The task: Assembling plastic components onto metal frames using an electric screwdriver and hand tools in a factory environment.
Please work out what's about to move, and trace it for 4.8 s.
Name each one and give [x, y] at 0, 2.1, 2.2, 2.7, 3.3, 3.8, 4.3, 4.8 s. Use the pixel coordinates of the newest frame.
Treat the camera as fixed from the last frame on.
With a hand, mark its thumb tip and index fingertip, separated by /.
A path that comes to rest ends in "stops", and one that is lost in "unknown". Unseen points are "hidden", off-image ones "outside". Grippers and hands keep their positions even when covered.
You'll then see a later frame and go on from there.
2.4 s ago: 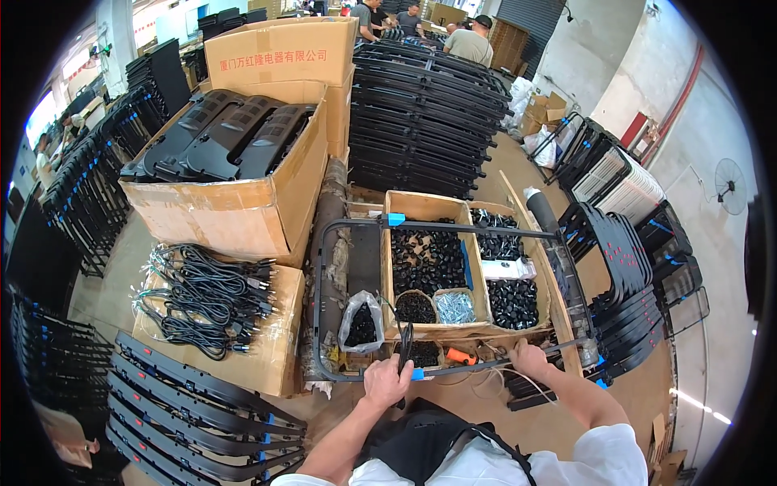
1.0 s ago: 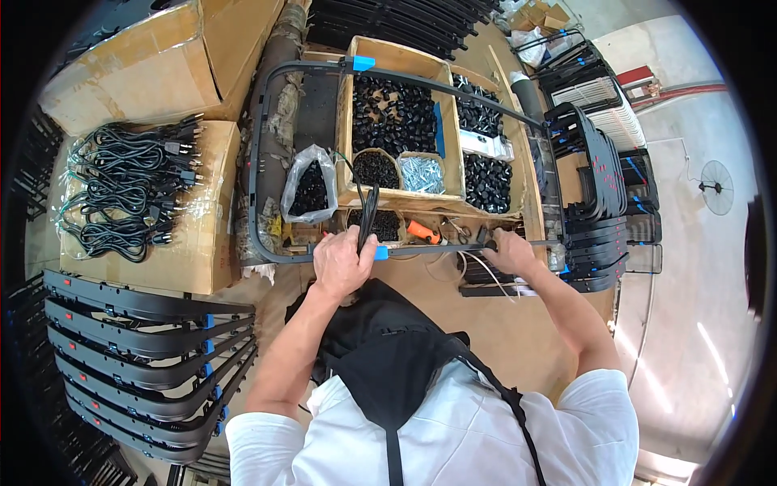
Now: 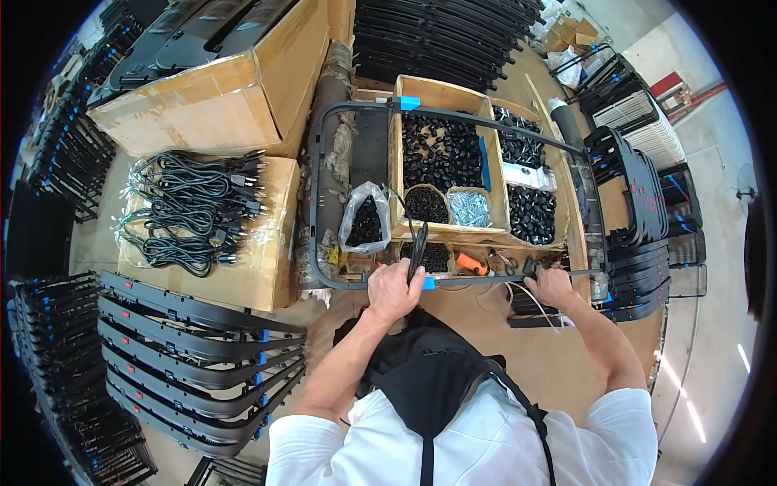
black power cord: [418, 252] [467, 337] [450, 345] [386, 333] [363, 314] stops
left hand: [421, 269]/[408, 275] [426, 313]/[437, 311] [413, 323]/[418, 325] [383, 326]/[384, 326] [356, 306]/[363, 303] [354, 302]/[364, 309] [347, 300]/[356, 307] [348, 303]/[352, 305]
right hand: [526, 281]/[542, 282] [485, 346]/[475, 357] [467, 355]/[461, 359] [398, 339]/[398, 342] [363, 309]/[360, 318] [366, 308]/[364, 311] [363, 306]/[360, 311] [361, 301]/[353, 306]

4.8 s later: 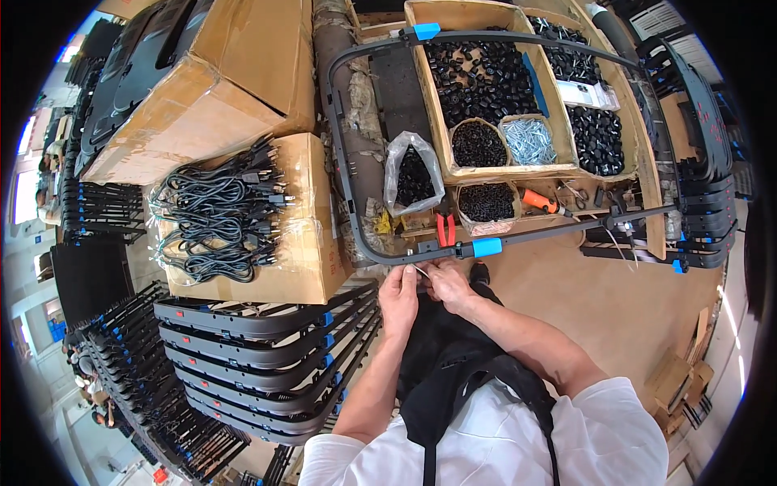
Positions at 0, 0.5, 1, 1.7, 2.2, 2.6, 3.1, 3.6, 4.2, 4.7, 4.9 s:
black power cord: [421, 273] [419, 276] [422, 282] [410, 273] [403, 232] [407, 231] [408, 219] [411, 214] [409, 211] [408, 214] [412, 219]
small black plastic cord clip: hidden hidden hidden hidden hidden hidden hidden hidden [421, 183] [466, 278] [436, 260]
left hand: [408, 269]/[414, 269] [433, 309]/[427, 297] [422, 308]/[427, 315] [417, 316]/[421, 308] [406, 282]/[416, 280] [412, 267]/[423, 267] [419, 263]/[428, 263] [421, 259]/[429, 258] [420, 259]/[427, 257] [415, 257]/[424, 258] [414, 255]/[417, 257]
right hand: [423, 262]/[415, 269] [415, 260]/[413, 267] [419, 249]/[432, 238] [402, 206]/[404, 212] [381, 131]/[381, 135] [399, 188]/[415, 209] [406, 187]/[404, 189] [421, 190]/[425, 189] [426, 187]/[422, 182] [470, 278]/[469, 272] [444, 259]/[441, 258]

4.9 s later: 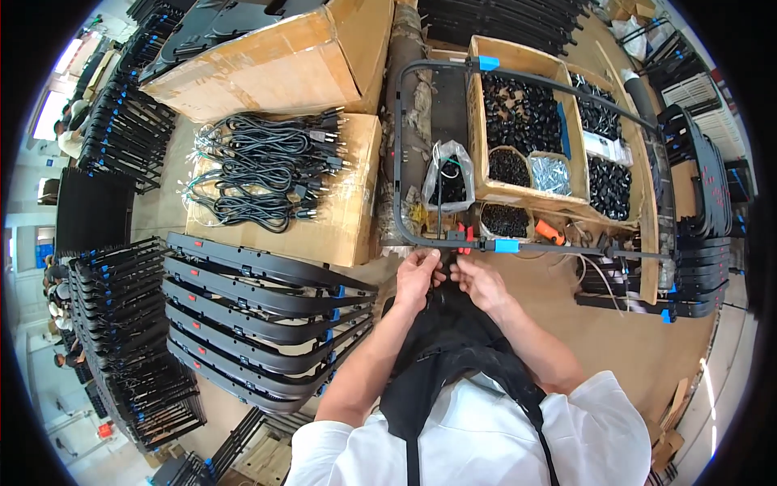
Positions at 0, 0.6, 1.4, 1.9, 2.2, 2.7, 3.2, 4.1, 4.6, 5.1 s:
black power cord: [439, 219] [443, 220] [446, 221] [440, 221] [441, 220] [439, 225] [438, 227] [422, 214] [430, 199] [443, 197]
red-handled pliers: [465, 234] [465, 234] hidden hidden hidden [460, 237] [463, 264] [440, 286] [442, 283] [432, 275]
small black plastic cord clip: [453, 261] [440, 257] [434, 258] [427, 262] [428, 261] [421, 265] [435, 265] [424, 250] hidden hidden
left hand: [436, 250]/[436, 254] [434, 256]/[437, 263] [432, 264]/[435, 262] [430, 265]/[433, 266] [431, 266]/[433, 265] [422, 266]/[426, 268] [433, 266]/[439, 267] [424, 258]/[431, 259] [431, 220]/[416, 218] [443, 211]/[429, 214]
right hand: [461, 261]/[457, 261] [449, 259]/[442, 256] [446, 257]/[442, 250] [434, 264]/[429, 259] [437, 260]/[434, 256] [458, 271]/[466, 250] [458, 274]/[463, 281] [453, 315]/[459, 268] [443, 311]/[446, 269] [424, 303]/[443, 262]

